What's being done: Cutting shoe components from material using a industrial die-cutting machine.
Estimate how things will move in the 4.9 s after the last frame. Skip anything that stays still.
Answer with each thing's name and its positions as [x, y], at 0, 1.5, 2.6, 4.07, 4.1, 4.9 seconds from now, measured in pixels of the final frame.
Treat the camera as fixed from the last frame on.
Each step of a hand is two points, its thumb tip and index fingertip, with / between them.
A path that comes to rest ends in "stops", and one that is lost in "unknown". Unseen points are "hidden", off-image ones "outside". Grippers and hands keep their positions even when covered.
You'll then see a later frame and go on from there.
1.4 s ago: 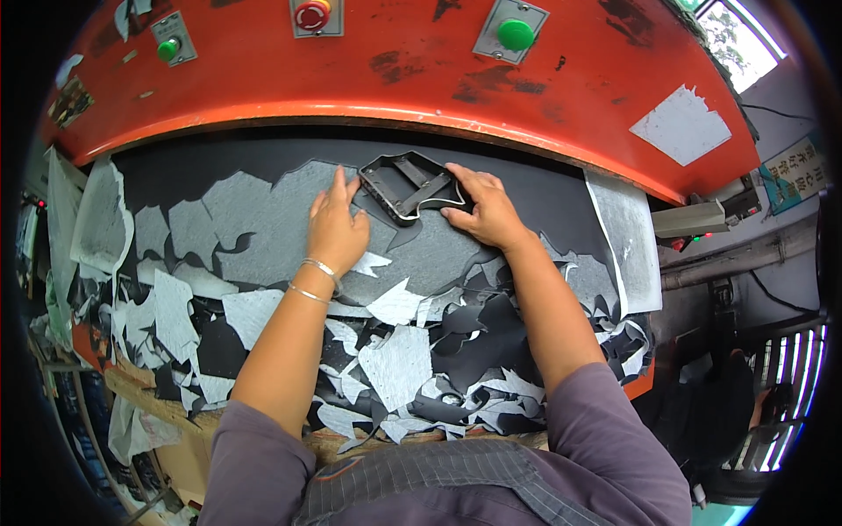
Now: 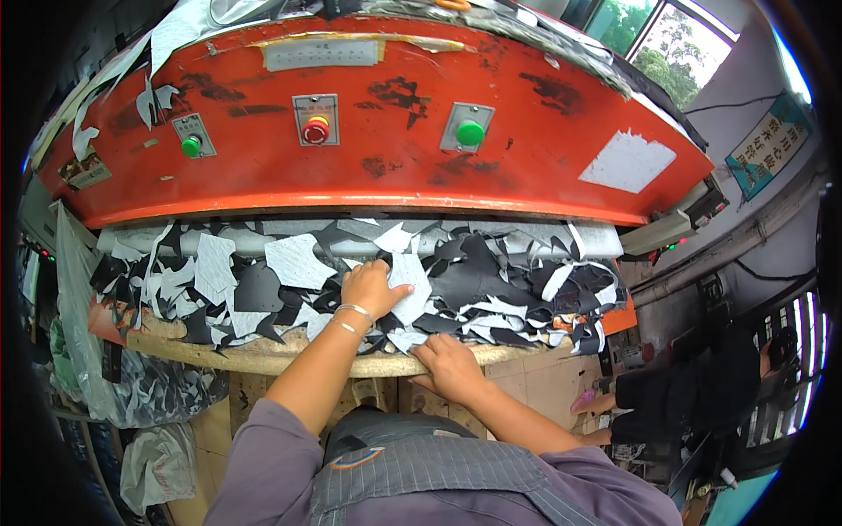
metal cutting die: hidden [435, 210] [476, 174] [481, 170] [480, 170] [477, 176]
sliding cutting table with wooden edge: [362, 250] [428, 234] stops
grey cut shoe piece: [409, 287] [278, 285] stops
left hand: [407, 285]/[386, 273] [412, 228]/[411, 223] [439, 184]/[433, 178] [441, 181]/[438, 176] [441, 181]/[438, 176] [444, 196]/[444, 191]
right hand: [413, 384]/[418, 355] [426, 231]/[420, 220] [488, 201]/[494, 171] [492, 190]/[499, 165] [492, 190]/[499, 165] [483, 208]/[495, 179]

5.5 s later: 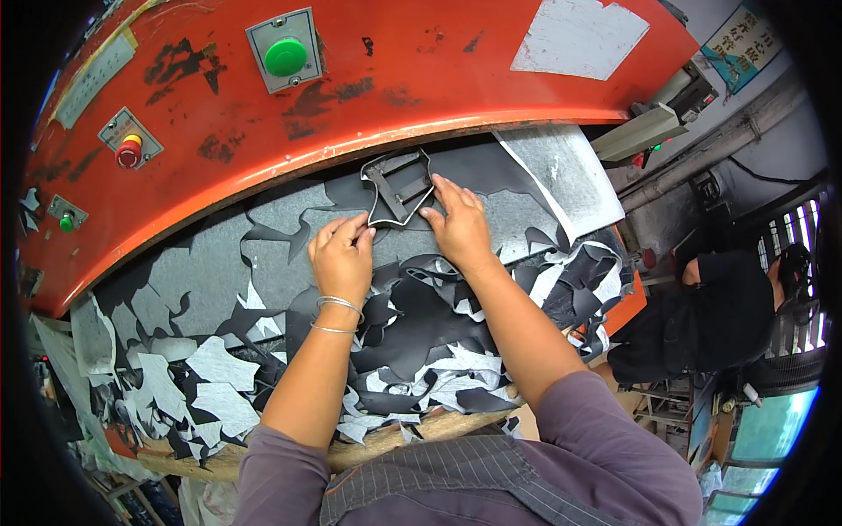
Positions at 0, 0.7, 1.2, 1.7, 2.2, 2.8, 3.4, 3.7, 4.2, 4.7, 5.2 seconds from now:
metal cutting die: [399, 185] [399, 179] [398, 180] hidden hidden [399, 209] [432, 225] [397, 160] [346, 163] [350, 158] [327, 182]
sliding cutting table with wooden edge: [368, 283] [368, 283] [368, 283] [368, 283] [368, 283] [341, 270] [328, 273] stops
left hand: [370, 232]/[363, 218] [365, 233]/[361, 223] [366, 233]/[359, 224] [91, 284]/[73, 292] [328, 449]/[323, 442] [359, 451]/[350, 444] [424, 247]/[398, 191] [475, 384]/[482, 364] [313, 214]/[290, 188] [317, 200]/[301, 167] [159, 221]/[140, 214]
right hand: [422, 212]/[435, 177] [405, 236]/[448, 172] [408, 236]/[449, 177] [328, 190]/[375, 122] [385, 460]/[391, 430] [355, 381]/[369, 335] [437, 237]/[426, 220] [426, 193]/[408, 169] [392, 174]/[376, 140] [399, 170]/[392, 135] [366, 133]/[380, 83]

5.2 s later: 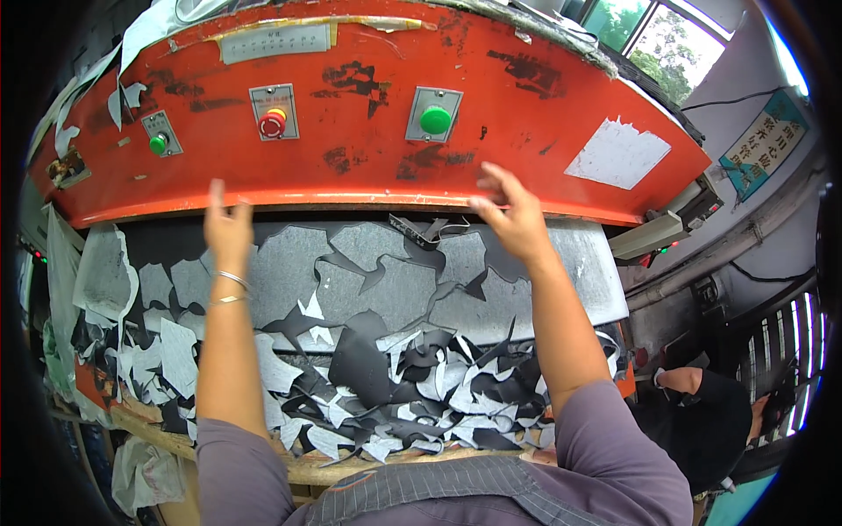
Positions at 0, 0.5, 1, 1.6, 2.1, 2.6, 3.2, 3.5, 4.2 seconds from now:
metal cutting die: [426, 229] hidden hidden [429, 201] [499, 277] [552, 267] [545, 243] stops
sliding cutting table with wooden edge: [362, 300] [362, 300] [395, 306] [497, 294] stops
left hand: [243, 199]/[221, 183] [234, 325]/[232, 307] [396, 456]/[388, 457] [422, 353]/[417, 343] [481, 336]/[446, 251] [467, 344]/[452, 349] [478, 289]/[468, 249] [481, 258]/[481, 221] [493, 265]/[482, 231]
right hand: [471, 202]/[485, 168] [415, 382]/[439, 354] [440, 457]/[436, 448] [406, 227]/[403, 192] [476, 301]/[454, 292] [537, 238]/[528, 257] [549, 255]/[561, 236] [525, 273]/[553, 240] [534, 271]/[554, 232]

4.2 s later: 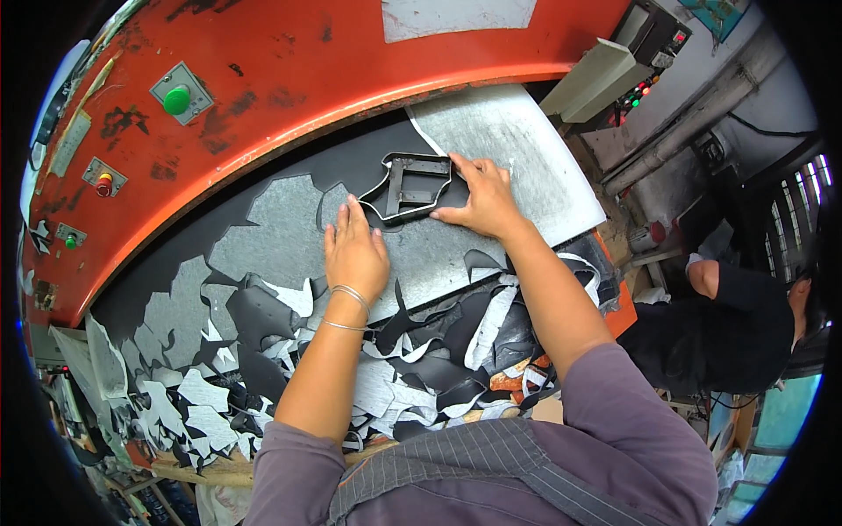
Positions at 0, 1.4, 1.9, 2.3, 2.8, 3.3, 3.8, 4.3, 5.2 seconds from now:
metal cutting die: [408, 187] hidden [390, 217] [407, 204] [438, 188] [352, 170] [360, 160] [362, 174] hidden
sliding cutting table with wooden edge: [349, 283] [299, 335] [304, 296] [319, 291] stops
left hand: [374, 232]/[346, 197] [342, 468]/[337, 461] [327, 456]/[324, 458] [373, 284]/[361, 248] [463, 367]/[473, 356] [329, 218]/[301, 179] [332, 201]/[308, 164] [331, 208]/[302, 175] [255, 438]/[258, 434]
right hand: [437, 217]/[454, 154] [383, 464]/[374, 449] [338, 337]/[375, 297] [397, 197]/[423, 188] [460, 225]/[449, 195] [392, 182]/[373, 152] [403, 168]/[401, 129] [404, 176]/[414, 138] [360, 456]/[374, 423]

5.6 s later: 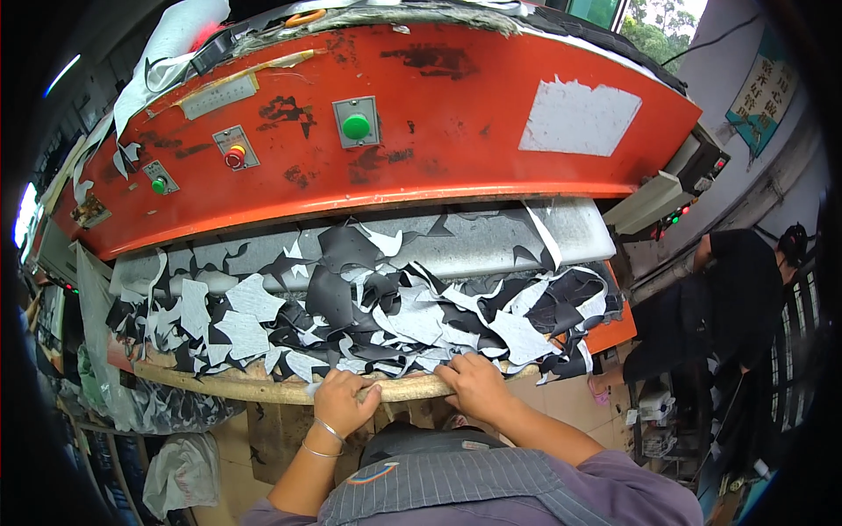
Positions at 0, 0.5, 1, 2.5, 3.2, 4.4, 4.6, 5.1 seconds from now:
metal cutting die: hidden [454, 175] [459, 191] hidden hidden hidden hidden hidden
sliding cutting table with wooden edge: [362, 270] [349, 281] stops
stack of black and grey cut pieces: hidden hidden [385, 279] [264, 363] [201, 326] [127, 329] [199, 325] [136, 323]
black cut shoe piece: [329, 297] [329, 297] hidden [347, 316] [260, 331] [202, 288] [214, 333] [236, 362]
left hand: [376, 390]/[370, 389] [332, 272]/[313, 265] [386, 288]/[384, 278] [260, 354]/[241, 332] [195, 320]/[190, 314] [128, 331]/[126, 318] [191, 319]/[193, 315] [133, 328]/[134, 323]
right hand: [450, 398]/[443, 374] [460, 239]/[454, 204] [460, 209]/[464, 183] [365, 323]/[349, 278] [269, 328]/[266, 311] [211, 294]/[207, 274] [214, 326]/[226, 321] [242, 356]/[244, 343]

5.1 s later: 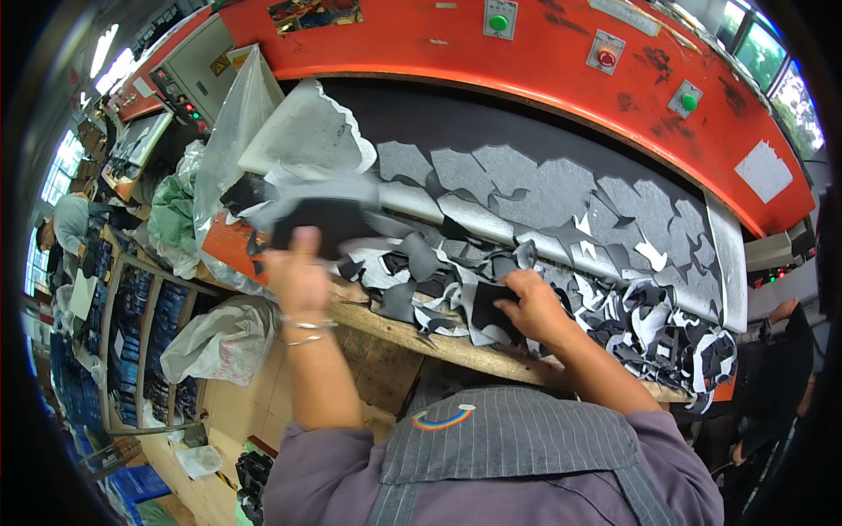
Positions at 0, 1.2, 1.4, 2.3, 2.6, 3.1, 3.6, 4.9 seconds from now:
stack of black and grey cut pieces: [322, 221] [370, 431] [377, 433] [588, 411] [604, 418] [572, 418] hidden hidden
left hand: [320, 229]/[313, 220] [359, 442]/[368, 431] [372, 442]/[383, 430] [580, 422]/[577, 389] [588, 430]/[592, 415] [566, 429]/[552, 413] outside [343, 133]/[331, 130]
right hand: [497, 306]/[503, 290] [504, 323]/[488, 283] [649, 295]/[642, 286] [641, 301]/[639, 294] [670, 318]/[671, 309] [546, 364]/[543, 353] [468, 304]/[461, 280] [572, 180]/[571, 172]

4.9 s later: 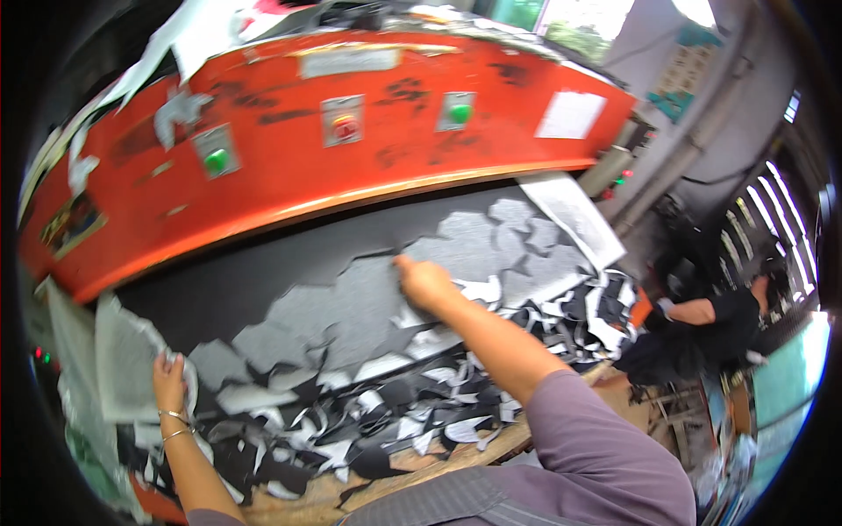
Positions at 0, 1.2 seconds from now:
large black leather sheet: [335, 250] [435, 253]
left hand: [176, 357]/[165, 353] [323, 322]/[299, 297]
right hand: [406, 275]/[401, 263] [577, 255]/[587, 257]

